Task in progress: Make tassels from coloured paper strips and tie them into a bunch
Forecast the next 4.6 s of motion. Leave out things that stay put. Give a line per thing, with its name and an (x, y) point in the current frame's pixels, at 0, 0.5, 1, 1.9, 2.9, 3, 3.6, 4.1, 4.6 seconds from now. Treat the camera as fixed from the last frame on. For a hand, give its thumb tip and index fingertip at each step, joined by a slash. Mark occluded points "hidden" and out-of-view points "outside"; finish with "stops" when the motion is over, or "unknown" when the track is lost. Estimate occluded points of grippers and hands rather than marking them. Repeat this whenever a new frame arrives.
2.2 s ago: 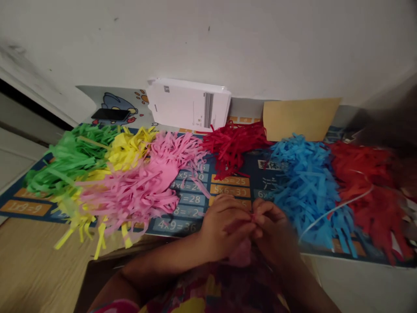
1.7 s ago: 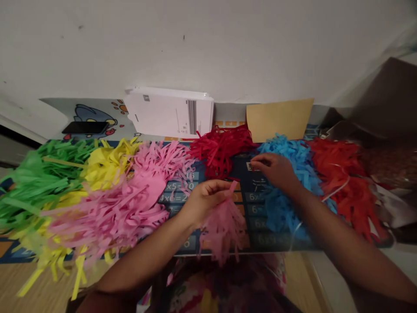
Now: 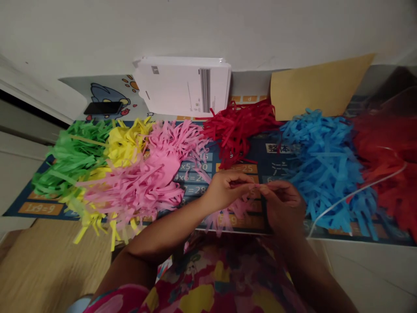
pink paper tassel: (233, 211) (234, 211) (240, 207) (242, 207) (235, 207) (238, 207) (236, 207) (233, 206) (233, 205)
thin white ribbon: (355, 192) (355, 192) (355, 192) (355, 192) (342, 187) (342, 186) (339, 226) (329, 231) (325, 231)
left hand: (257, 186)/(258, 186) (256, 189)/(257, 193) (255, 189)/(254, 194) (258, 194)/(260, 189) (256, 185)/(253, 193) (257, 186)/(256, 192) (258, 181)/(250, 176) (249, 175)/(243, 172) (251, 179)/(245, 173)

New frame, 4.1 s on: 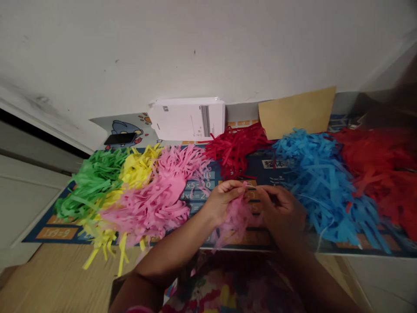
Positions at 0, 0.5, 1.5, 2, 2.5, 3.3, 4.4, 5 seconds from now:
pink paper tassel: (236, 218) (235, 218) (227, 240) hidden hidden hidden hidden hidden
left hand: (248, 188)/(242, 186) (249, 192)/(244, 187) (263, 290)/(263, 291) unknown

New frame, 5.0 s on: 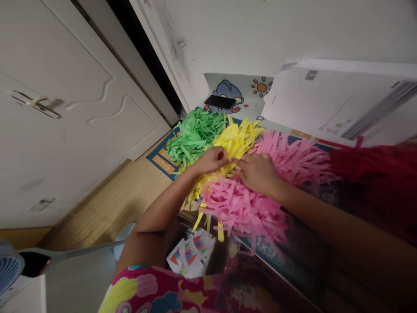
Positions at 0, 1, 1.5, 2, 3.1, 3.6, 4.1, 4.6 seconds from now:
yellow fringed paper sheet (tassel): (229, 150) (229, 104) outside outside (407, 273) (414, 272) (403, 270) (402, 269)
left hand: (231, 160)/(226, 160) outside unknown

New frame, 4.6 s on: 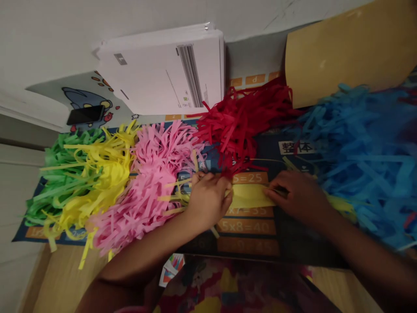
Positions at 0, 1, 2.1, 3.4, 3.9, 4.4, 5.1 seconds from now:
yellow fringed paper sheet (tassel): (250, 196) (247, 191) (247, 190) (245, 186) (245, 187) (247, 187) (244, 185)
left hand: (231, 189)/(230, 187) (225, 197)/(231, 195) (229, 187)/(223, 190) (228, 188)/(226, 190) (228, 185)/(224, 186) (242, 195)/(238, 192) (231, 188)/(233, 185)
right hand: (265, 188)/(272, 191) (266, 194)/(265, 195) (266, 185)/(271, 192) (264, 183)/(265, 185) (264, 184)/(267, 186) (258, 186)/(262, 189) (257, 183)/(257, 183)

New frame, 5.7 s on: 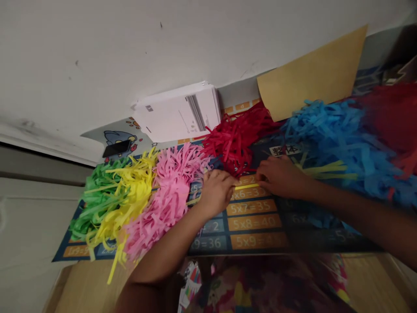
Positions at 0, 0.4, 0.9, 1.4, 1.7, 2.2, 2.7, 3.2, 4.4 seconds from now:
yellow fringed paper sheet (tassel): (246, 186) (245, 183) (280, 295) (262, 271) (242, 251) (233, 248) (255, 241) (255, 250) (247, 243)
left hand: (234, 187)/(238, 186) (243, 191)/(243, 189) (255, 249)/(269, 249) (262, 238)/(266, 231) (230, 212)/(236, 213) (231, 203)/(232, 207) (265, 220)/(269, 218) (273, 228)/(269, 214) (258, 224)/(266, 224)
right hand: (259, 181)/(260, 182) (250, 184)/(254, 189) (266, 255)/(266, 246) (261, 234)/(264, 223) (263, 174)/(261, 174) (278, 142)/(276, 146) (270, 216)/(274, 209) (275, 221)/(274, 215) (270, 216)/(270, 214)

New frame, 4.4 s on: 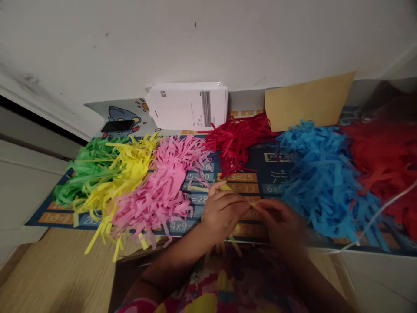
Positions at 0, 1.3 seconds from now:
thin white ribbon: (383, 208) (411, 193)
left hand: (246, 208)/(253, 208) (249, 202)/(243, 202)
right hand: (256, 206)/(256, 205) outside

